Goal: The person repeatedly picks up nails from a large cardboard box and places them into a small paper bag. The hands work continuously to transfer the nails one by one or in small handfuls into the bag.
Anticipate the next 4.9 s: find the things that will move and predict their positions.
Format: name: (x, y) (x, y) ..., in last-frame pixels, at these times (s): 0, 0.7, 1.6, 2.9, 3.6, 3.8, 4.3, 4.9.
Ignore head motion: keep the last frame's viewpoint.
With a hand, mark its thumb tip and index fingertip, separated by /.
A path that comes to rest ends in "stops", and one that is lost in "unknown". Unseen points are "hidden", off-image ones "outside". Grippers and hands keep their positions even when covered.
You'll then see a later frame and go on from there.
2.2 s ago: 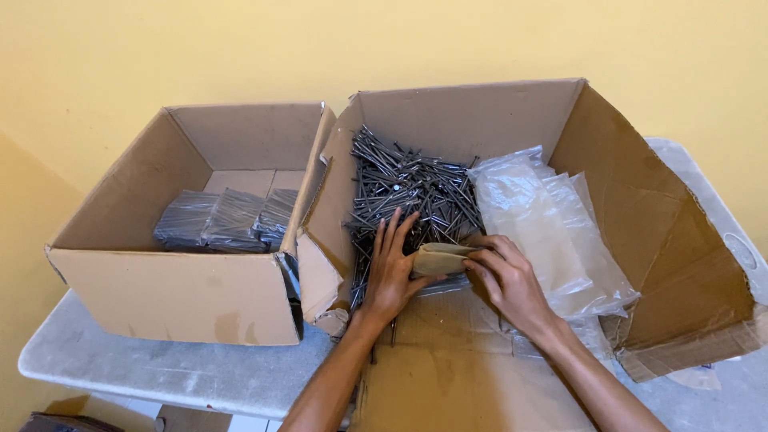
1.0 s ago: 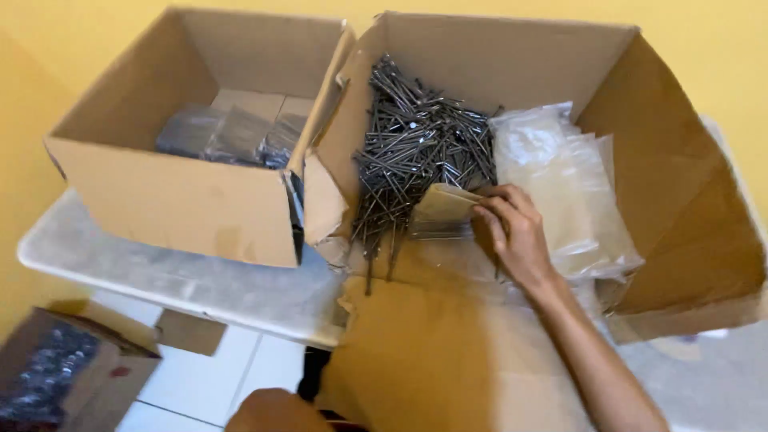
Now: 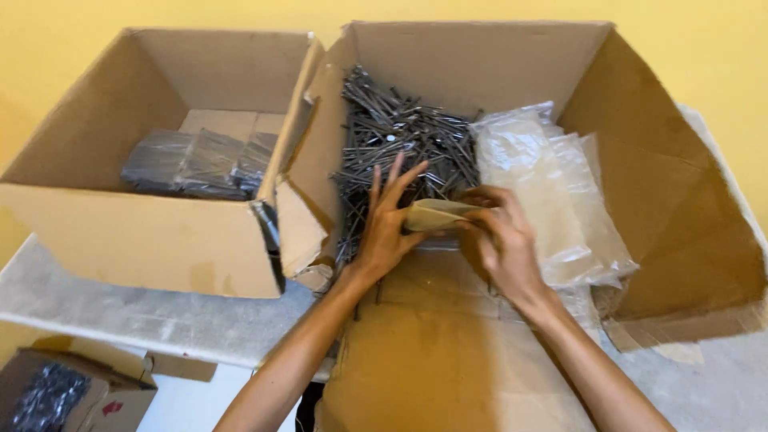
long steel nail: hidden hidden hidden (461, 188) (473, 196) (469, 185) (461, 202) (454, 207)
left hand: (442, 233)/(441, 209) (438, 245)/(423, 213) (431, 236)/(421, 211) (427, 238)/(421, 216) (431, 235)/(420, 214) stops
right hand: (459, 222)/(461, 216) (457, 223)/(456, 217) (475, 171)/(473, 155) (475, 193)/(472, 186) (492, 193)/(488, 190) (511, 174)/(499, 175) (496, 187)/(484, 186) (488, 185)/(476, 184)

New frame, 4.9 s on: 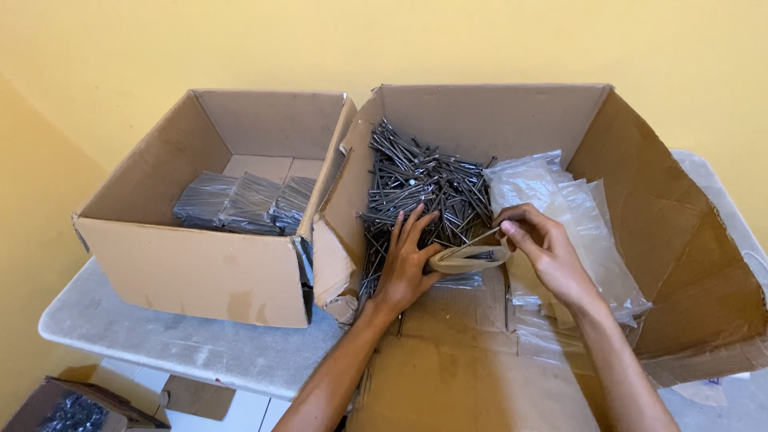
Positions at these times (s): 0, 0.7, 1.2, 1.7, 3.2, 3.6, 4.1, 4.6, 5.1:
right hand: (504, 223)/(493, 222) (503, 243)/(492, 236) (502, 250)/(492, 244) (487, 257)/(483, 245) (456, 264)/(457, 258) (466, 260)/(471, 259) (504, 235)/(501, 228) (482, 265)/(484, 253) (495, 246)/(493, 243)

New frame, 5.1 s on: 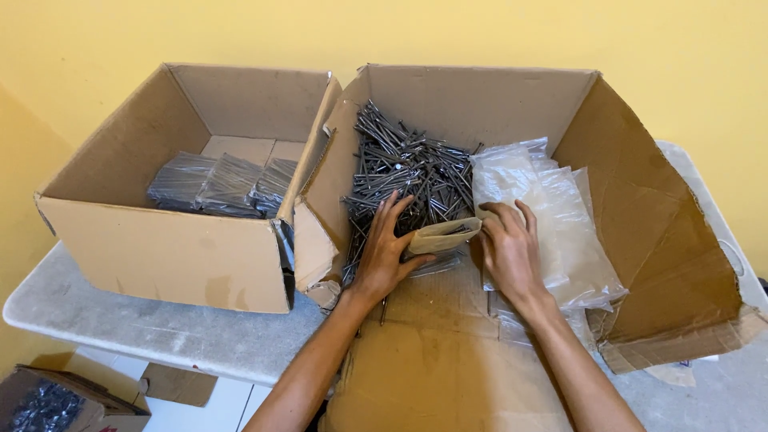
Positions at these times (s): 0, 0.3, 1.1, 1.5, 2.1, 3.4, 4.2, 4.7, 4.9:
long steel nail: hidden (466, 205) (454, 227) hidden hidden hidden hidden hidden hidden
long steel nail: hidden hidden hidden hidden hidden hidden (494, 214) (470, 221) (465, 222)
right hand: (479, 233)/(477, 231) (498, 211)/(497, 209) (472, 223)/(469, 222) (493, 214)/(483, 195) (538, 198)/(547, 191) (463, 248)/(468, 235) (506, 220)/(512, 214) (504, 211)/(499, 201) (498, 213)/(494, 203)

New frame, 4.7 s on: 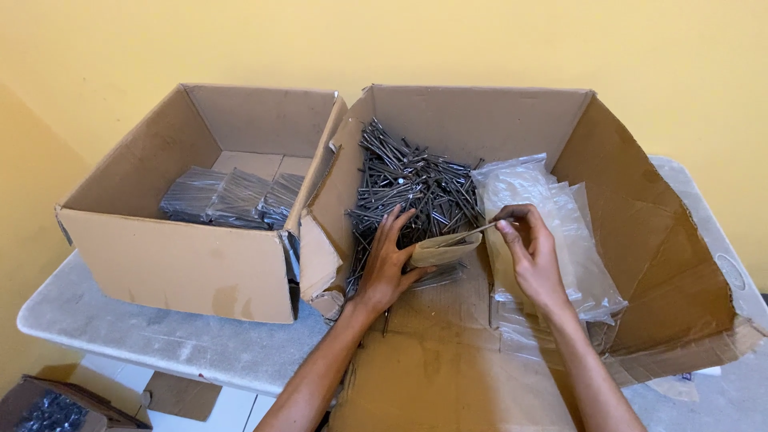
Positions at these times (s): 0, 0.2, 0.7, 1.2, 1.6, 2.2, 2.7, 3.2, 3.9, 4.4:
long steel nail: (470, 233) (466, 233) (457, 241) hidden hidden hidden hidden hidden hidden hidden
long steel nail: hidden hidden hidden hidden hidden hidden (485, 228) (480, 224) (457, 240) hidden
right hand: (504, 222)/(499, 214) (498, 225)/(494, 215) (475, 236)/(472, 230) (489, 233)/(476, 226) (463, 268)/(466, 252) (478, 260)/(475, 247) (508, 250)/(502, 242) (491, 231)/(482, 222) (483, 241)/(474, 234) (471, 245)/(464, 234)

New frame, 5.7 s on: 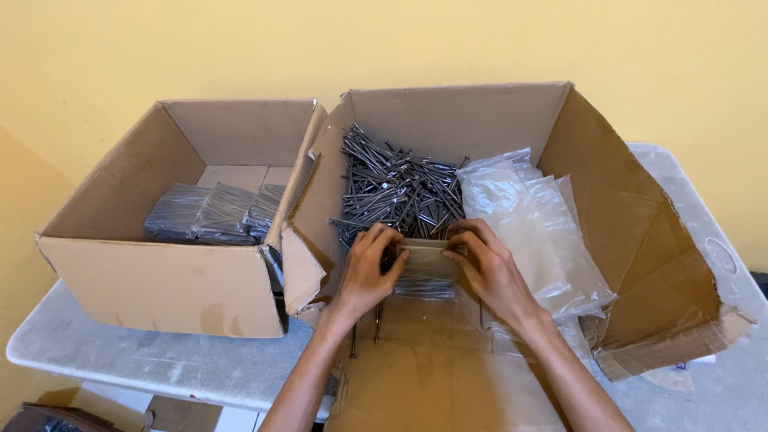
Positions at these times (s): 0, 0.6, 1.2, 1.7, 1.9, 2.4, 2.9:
small brownish open bag: (425, 266) (425, 245) (436, 258) (432, 256) (434, 255) (433, 260) (429, 261)
left hand: (407, 259)/(406, 248) (402, 226)/(402, 222) (408, 240)/(411, 238) (413, 241)/(412, 237) (415, 242)/(413, 237) (418, 246)/(417, 235) (433, 282)/(426, 257)
right hand: (445, 253)/(446, 249) (464, 238)/(466, 236) (467, 245)/(467, 243) (458, 251)/(459, 239) (455, 258)/(452, 242) (447, 264)/(443, 267) (446, 259)/(445, 271)

